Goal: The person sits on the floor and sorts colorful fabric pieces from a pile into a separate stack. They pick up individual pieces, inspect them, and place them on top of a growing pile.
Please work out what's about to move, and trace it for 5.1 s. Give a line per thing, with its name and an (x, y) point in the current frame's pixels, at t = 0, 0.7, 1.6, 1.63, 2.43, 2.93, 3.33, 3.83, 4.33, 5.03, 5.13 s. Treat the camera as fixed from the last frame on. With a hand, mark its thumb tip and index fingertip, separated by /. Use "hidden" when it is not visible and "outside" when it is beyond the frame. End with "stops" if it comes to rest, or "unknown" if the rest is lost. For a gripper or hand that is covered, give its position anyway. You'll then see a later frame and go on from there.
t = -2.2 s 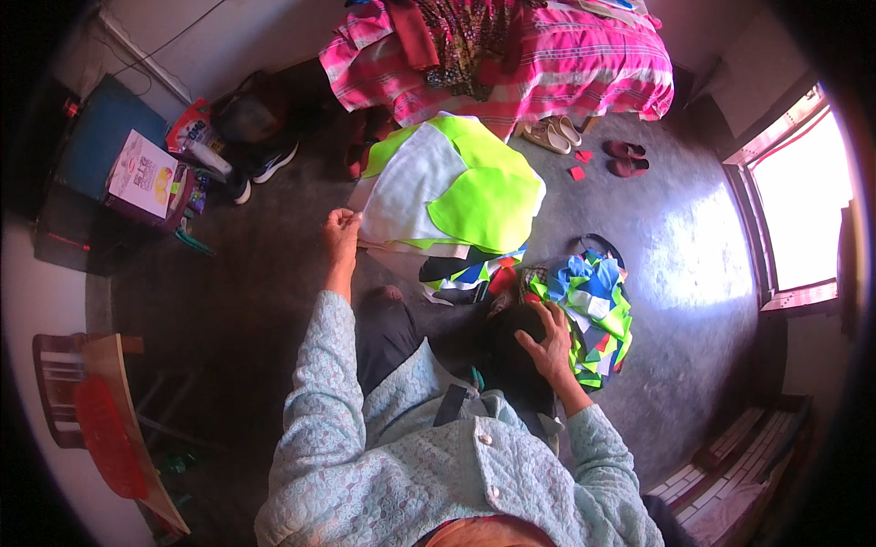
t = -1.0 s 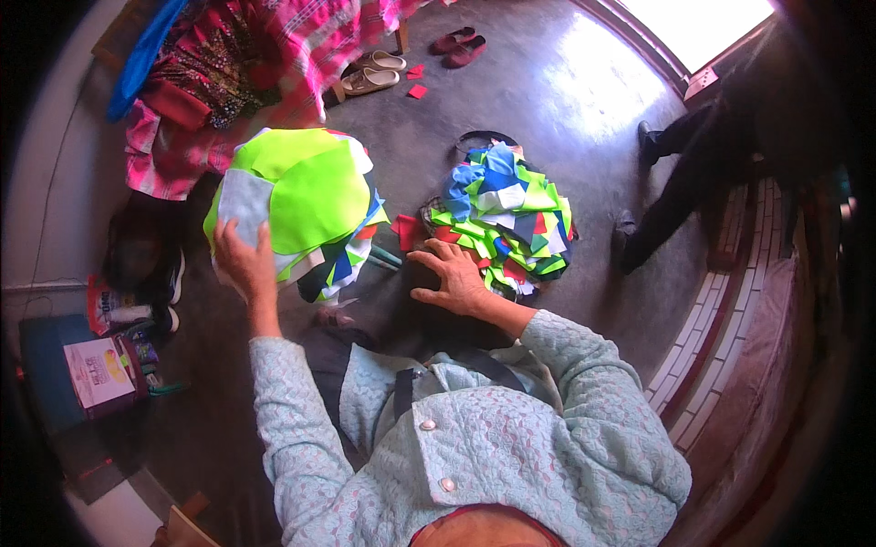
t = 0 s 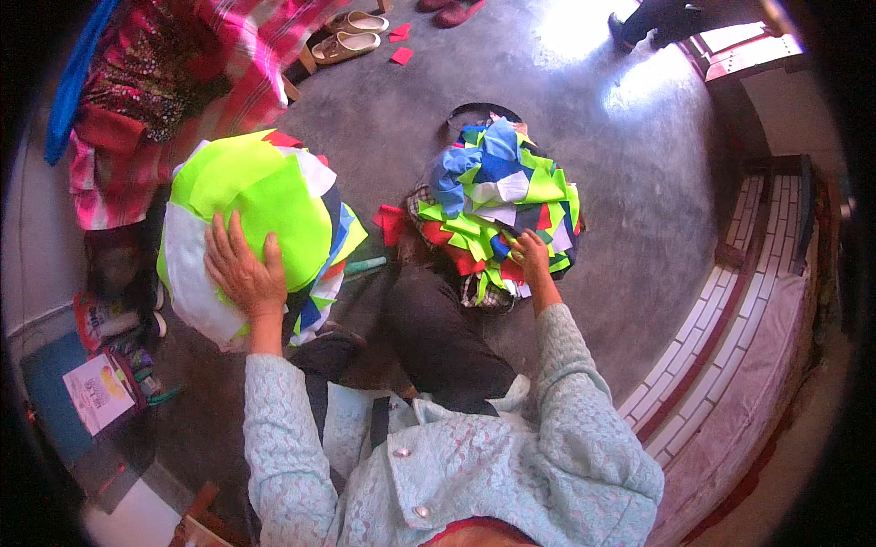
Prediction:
white fabric piece: (501, 190) (501, 190) (517, 225) (519, 226) (600, 221) (341, 196) hidden hidden hidden (280, 283) (281, 281)
bunch of blue and neon fabric scraps: (504, 171) (504, 171) (514, 207) (517, 207) (648, 226) (398, 56) (208, 327) (215, 335) (200, 313) (221, 272) (222, 270)
left hand: (269, 234)/(233, 212) (272, 240)/(232, 217) (273, 234)/(235, 215) (273, 234)/(235, 215) (294, 220)/(249, 201) (242, 313)/(237, 296) (219, 334)/(222, 305) (217, 335)/(226, 305) (224, 346)/(217, 305) (230, 341)/(222, 307) (233, 342)/(224, 309)
right hand: (522, 234)/(523, 229) (529, 199)/(522, 203) (543, 219)/(540, 234) (546, 220)/(543, 235) (647, 218)/(635, 198) (393, 156)/(407, 124) (270, 314)/(243, 296) (273, 333)/(223, 307) (239, 292)/(232, 272) (292, 215)/(261, 220) (295, 217)/(267, 223)

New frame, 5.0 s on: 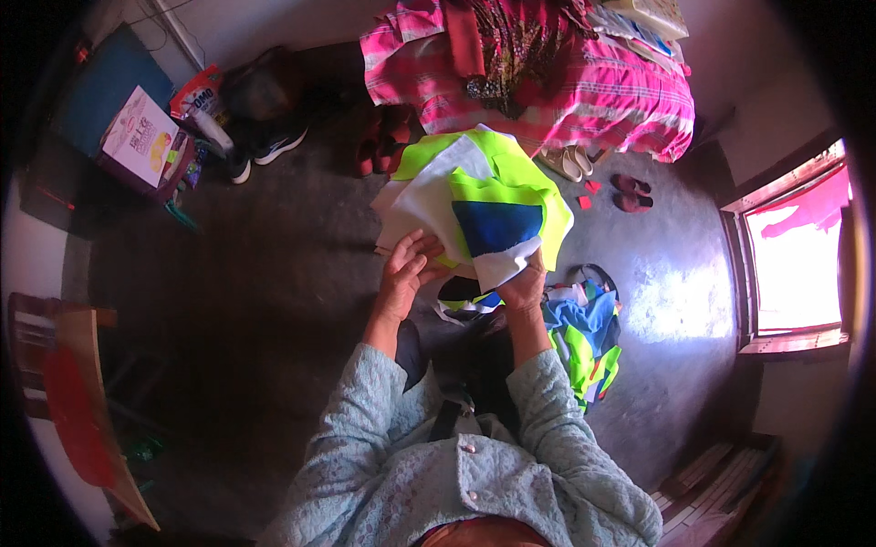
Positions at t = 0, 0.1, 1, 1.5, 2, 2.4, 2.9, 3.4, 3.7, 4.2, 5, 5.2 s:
white fabric piece: (504, 264) (510, 260) (553, 227) (525, 231) (471, 189) (464, 175) (466, 179) (435, 170) (424, 161) (446, 181) (442, 175) (431, 177)
bunch of blue and neon fabric scraps: (495, 219) (498, 218) (524, 212) (514, 209) (555, 231) (550, 229) (544, 227) (539, 227) (538, 228) (535, 228) (532, 230) (539, 228)
left hand: (423, 257)/(423, 231) (427, 261)/(426, 234) (494, 302)/(492, 285) (493, 303)/(489, 291) (421, 196)/(425, 180) (419, 176)/(425, 165) (439, 194)/(437, 170) (424, 199)/(408, 164) (421, 189)/(393, 156) (451, 232)/(429, 207) (456, 225)/(441, 188) (469, 227)/(466, 196)
right hand: (539, 238)/(514, 219) (536, 240)/(511, 224) (549, 256)/(529, 234) (509, 252)/(514, 243) (578, 253)/(575, 240) (580, 253)/(574, 241) (573, 251)/(569, 238) (567, 249)/(563, 236) (566, 249)/(562, 236) (563, 248)/(559, 235) (564, 247)/(557, 235) (573, 249)/(567, 235)

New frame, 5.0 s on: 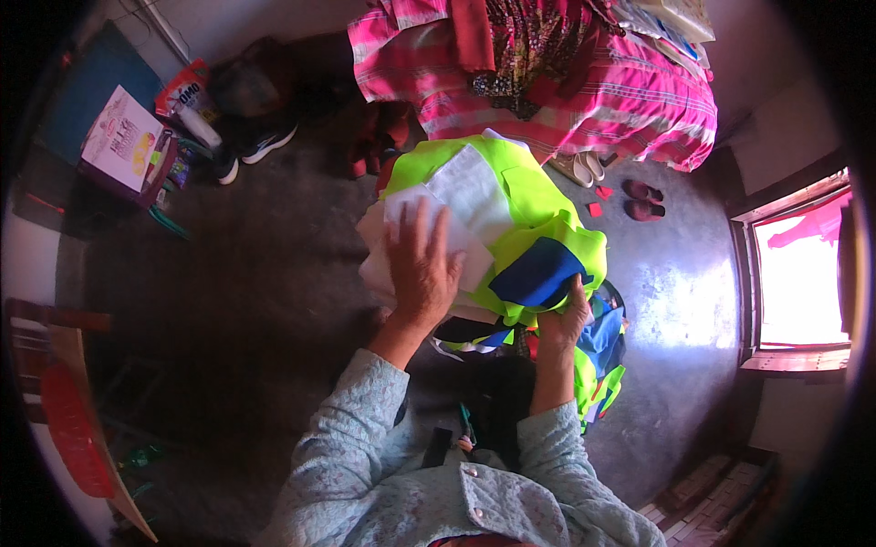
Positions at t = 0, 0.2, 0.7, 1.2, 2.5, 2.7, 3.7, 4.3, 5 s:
white fabric piece: (435, 235) (419, 234) (350, 207) (350, 207) (350, 207) (350, 207) hidden hidden hidden
bunch of blue and neon fabric scraps: (546, 267) (558, 265) (625, 207) (489, 233) (523, 275) stops
dark green fabric piece: hidden hidden (576, 217) (496, 198) (508, 216) (508, 216) (629, 200) (524, 223) (532, 227)
neon yellow fabric piece: hidden hidden (670, 224) (441, 249) (613, 205) (562, 125) (441, 190) stops
left hand: (456, 252)/(440, 211) (471, 254)/(469, 218) (473, 253)/(473, 219) (477, 269)/(469, 231) (458, 235)/(447, 204) (426, 220)/(414, 195) (451, 239)/(438, 209) (488, 274)/(483, 238) (495, 285)/(506, 263)
right hand: (578, 278)/(571, 262) (589, 282)/(583, 263) (591, 236)/(602, 217) (481, 280)/(483, 233) (651, 219)/(637, 191) (532, 175)/(537, 157) (663, 222)/(649, 208) (590, 222)/(570, 212) (572, 200)/(569, 198)

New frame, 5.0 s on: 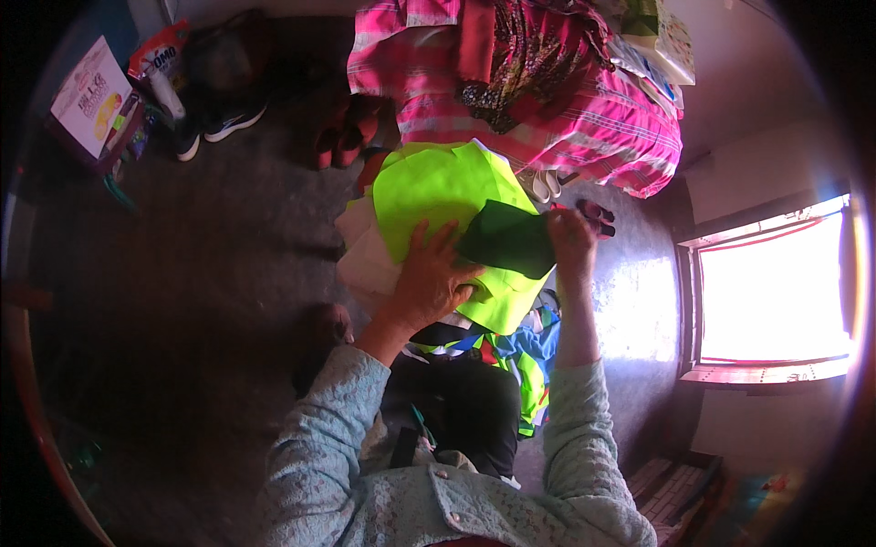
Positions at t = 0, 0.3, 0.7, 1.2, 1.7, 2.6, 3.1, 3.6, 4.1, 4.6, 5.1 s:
dark green fabric piece: (508, 238) (524, 215) (501, 214) (496, 192) (503, 196) stops
neon yellow fabric piece: hidden hidden hidden hidden hidden (525, 380) (519, 379) (537, 387) (609, 340) (460, 253) (464, 257)
left hand: (468, 290)/(481, 270) (475, 291)/(486, 276) (472, 294)/(482, 279) (477, 296)/(482, 279) (489, 278)/(490, 234) (478, 274)/(478, 236) (473, 272)/(470, 235) (474, 272)/(480, 236) (482, 270)/(478, 234) (429, 228)/(418, 197) (426, 248)/(432, 214)
right hand: (549, 216)/(546, 214) (561, 171)/(553, 168) (523, 223)/(529, 205) (476, 224)/(494, 188) (478, 220)/(491, 185) (528, 394)/(538, 389) (505, 398)/(532, 392) (540, 402)/(540, 401) (623, 345)/(626, 339) (462, 297)/(488, 247) (495, 301)/(509, 257)

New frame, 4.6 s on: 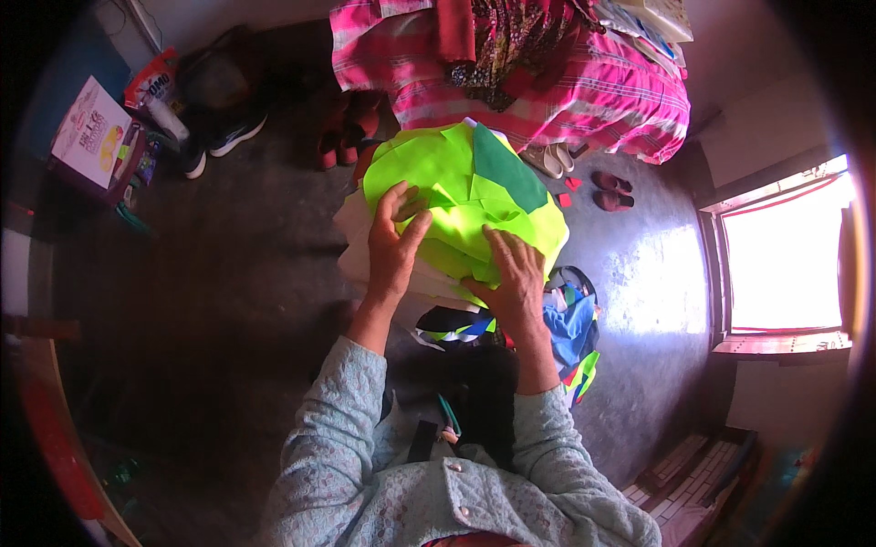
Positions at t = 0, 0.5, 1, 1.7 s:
left hand: (425, 213)/(413, 183) (426, 234)/(427, 199) (411, 224)/(420, 196) (396, 218)/(404, 217)
right hand: (469, 281)/(490, 226) (505, 282)/(515, 235) (518, 275)/(524, 259) (505, 281)/(487, 256)

